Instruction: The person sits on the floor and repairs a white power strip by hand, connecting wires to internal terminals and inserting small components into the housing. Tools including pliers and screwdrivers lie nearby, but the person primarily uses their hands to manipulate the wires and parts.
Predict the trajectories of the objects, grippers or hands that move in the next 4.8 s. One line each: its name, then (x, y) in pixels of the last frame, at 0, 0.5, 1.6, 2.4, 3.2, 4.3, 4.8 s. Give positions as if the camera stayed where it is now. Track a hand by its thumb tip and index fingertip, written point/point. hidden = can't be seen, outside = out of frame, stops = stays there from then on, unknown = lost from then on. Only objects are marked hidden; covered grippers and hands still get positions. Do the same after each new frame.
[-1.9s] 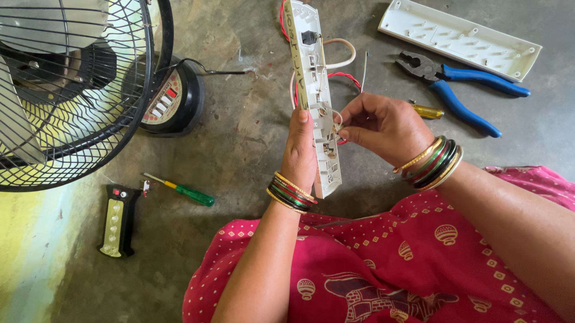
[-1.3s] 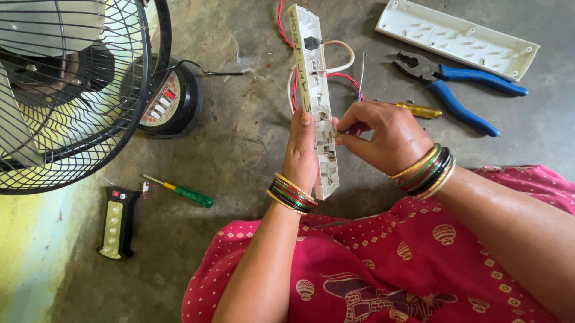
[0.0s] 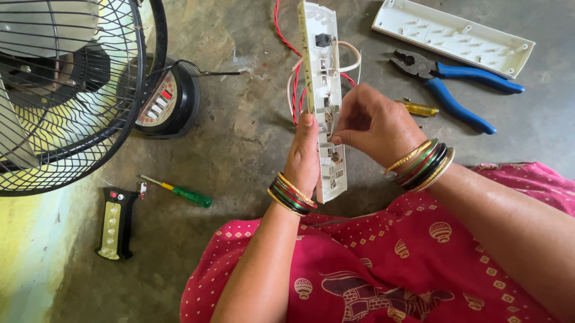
white power strip housing: (323, 101) (333, 107) (295, 98) (288, 95) (296, 94) (318, 94) (325, 96)
left hand: (305, 117)/(327, 105) (312, 122)/(336, 112) (306, 114)/(307, 90) (315, 120)/(300, 93) (324, 124)/(313, 98) (304, 119)/(327, 102) (314, 119)/(332, 101)
right hand: (336, 139)/(349, 118) (336, 146)/(351, 102) (330, 153)/(333, 137) (346, 130)/(336, 127) (344, 149)/(344, 128) (336, 143)/(340, 128) (337, 139)/(343, 134)

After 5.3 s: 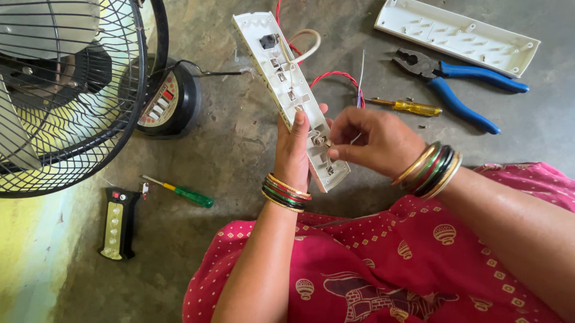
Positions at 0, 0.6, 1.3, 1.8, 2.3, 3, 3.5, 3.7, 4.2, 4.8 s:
white power strip housing: (293, 100) (296, 100) (302, 100) (301, 101) (326, 104) (328, 96) stops
small metal terminal with white wire: (328, 144) (338, 138) (345, 135) (347, 133) (337, 131) (335, 132) (332, 130) (338, 127) (334, 127) (332, 127)
left hand: (296, 113)/(306, 94) (293, 111)/(308, 95) (331, 146)/(331, 109) (329, 146)/(330, 108) (332, 145)/(294, 111) (330, 137)/(327, 137) (334, 144)/(334, 134) (331, 136)/(333, 130) (313, 127)/(312, 122) (317, 129)/(317, 127)
right hand: (331, 154)/(336, 141) (345, 138)/(338, 139) (353, 127)/(344, 128) (359, 136)/(348, 128) (348, 128)/(343, 121) (339, 134)/(340, 121) (338, 127)/(339, 128) (345, 121)/(341, 125) (342, 126)/(340, 130) (336, 132)/(338, 132)

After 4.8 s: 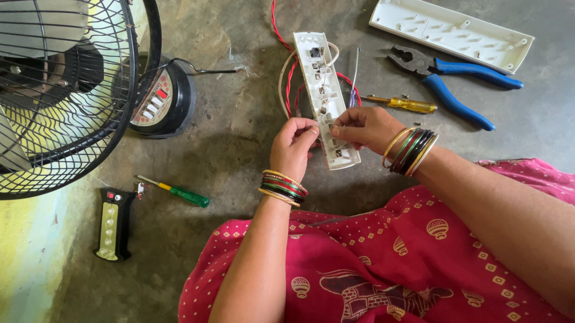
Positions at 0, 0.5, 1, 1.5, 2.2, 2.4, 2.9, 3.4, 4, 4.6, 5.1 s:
white power strip housing: (325, 100) (322, 109) (322, 102) (310, 97) (305, 94) (310, 95) (309, 94) (298, 92) (302, 95) (313, 97) (312, 99)
small metal terminal with white wire: (331, 128) (332, 138) (345, 148) (332, 131) (321, 152) (322, 158) (322, 158) (331, 135) (322, 155) (325, 161) (322, 156)
left hand: (315, 130)/(315, 128) (300, 113)/(329, 116) (311, 117)/(326, 106) (305, 115)/(316, 101) (290, 116)/(311, 103) (298, 116)/(310, 99) (296, 117)/(306, 95) (282, 115)/(312, 107) (288, 119)/(307, 105) (297, 122)/(315, 105) (295, 122)/(321, 113)
right hand: (335, 133)/(336, 133) (335, 146)/(327, 143) (367, 87)/(363, 96) (333, 141)/(331, 139) (329, 158)/(326, 149) (327, 166)/(327, 156) (329, 164)/(332, 156) (338, 137)/(337, 136) (329, 160)/(330, 153) (332, 162)/(329, 157) (327, 161)/(336, 152)

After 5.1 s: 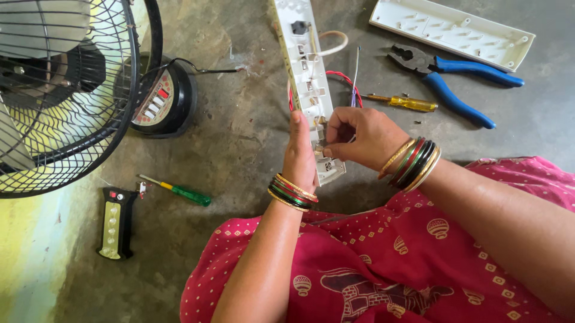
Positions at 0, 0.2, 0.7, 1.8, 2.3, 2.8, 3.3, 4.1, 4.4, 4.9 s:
white power strip housing: (310, 89) (292, 92) (299, 86) (312, 86) (315, 86) (315, 86) (317, 85) (338, 86) (325, 85) (295, 82)
small metal terminal with white wire: (322, 148) (321, 146) (323, 141) (325, 120) (326, 119) (326, 120) (329, 120) (336, 123) (335, 122) (325, 131)
left hand: (293, 114)/(320, 103) (279, 116)/(308, 103) (292, 111)/(297, 86) (306, 109)/(312, 82) (307, 112)/(313, 86) (309, 111)/(312, 85) (314, 114)/(312, 86) (319, 114)/(336, 93) (308, 112)/(333, 102) (288, 108)/(296, 82)
right hand: (327, 153)/(335, 144) (328, 146)/(336, 133) (330, 145)/(321, 133) (330, 124)/(334, 109) (333, 123)/(336, 116) (332, 123)/(339, 116) (332, 124)/(342, 116) (339, 125)/(353, 112) (341, 122)/(348, 113) (327, 139)/(333, 122)

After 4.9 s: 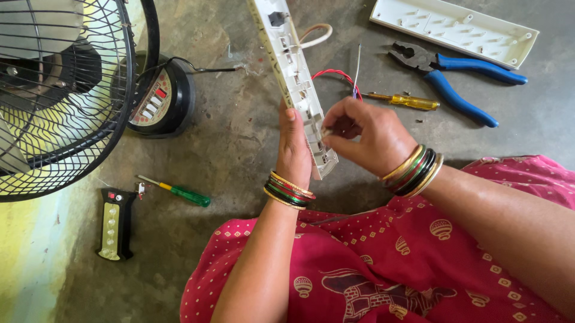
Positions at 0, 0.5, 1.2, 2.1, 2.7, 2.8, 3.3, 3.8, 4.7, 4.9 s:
white power strip housing: (295, 84) (300, 82) (302, 82) (310, 84) (308, 85) (306, 85) (303, 84) (301, 83) (300, 83) (308, 84)
small metal terminal with white wire: (324, 134) (326, 127) (330, 132) (331, 132) (328, 123) (328, 121) (328, 125) (327, 122) (320, 127) (323, 128)
left hand: (288, 111)/(295, 85) (290, 112)/(299, 84) (294, 112)/(299, 81) (303, 112)/(302, 81) (302, 114)/(305, 83) (302, 113)/(303, 83) (310, 116)/(295, 84) (309, 116)/(293, 84) (294, 116)/(297, 87) (292, 108)/(321, 98)
right hand: (327, 141)/(333, 124) (333, 124)/(327, 120) (340, 122)/(337, 125) (338, 136)/(337, 124) (334, 128)/(336, 119) (333, 126)/(337, 118) (332, 129)/(342, 121) (331, 127)/(342, 119) (324, 131)/(325, 123) (331, 132)/(325, 122)

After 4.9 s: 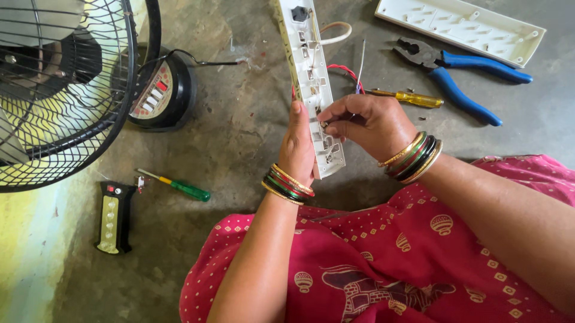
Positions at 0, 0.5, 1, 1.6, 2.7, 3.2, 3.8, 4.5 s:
white power strip housing: (310, 81) (308, 84) (292, 81) (289, 87) (273, 99) (284, 94) stops
left hand: (293, 104)/(322, 95) (294, 104)/(327, 100) (275, 106)/(310, 90) (302, 109)/(296, 101) (266, 101)/(262, 92) (242, 105)/(253, 92) (252, 100)/(249, 90) (269, 104)/(255, 91)
right hand: (333, 129)/(326, 119) (327, 130)/(323, 125) (335, 106)/(350, 95) (338, 133)/(340, 119) (340, 121)/(335, 103) (349, 118)/(347, 103) (349, 117)/(343, 100) (354, 91)/(349, 86)

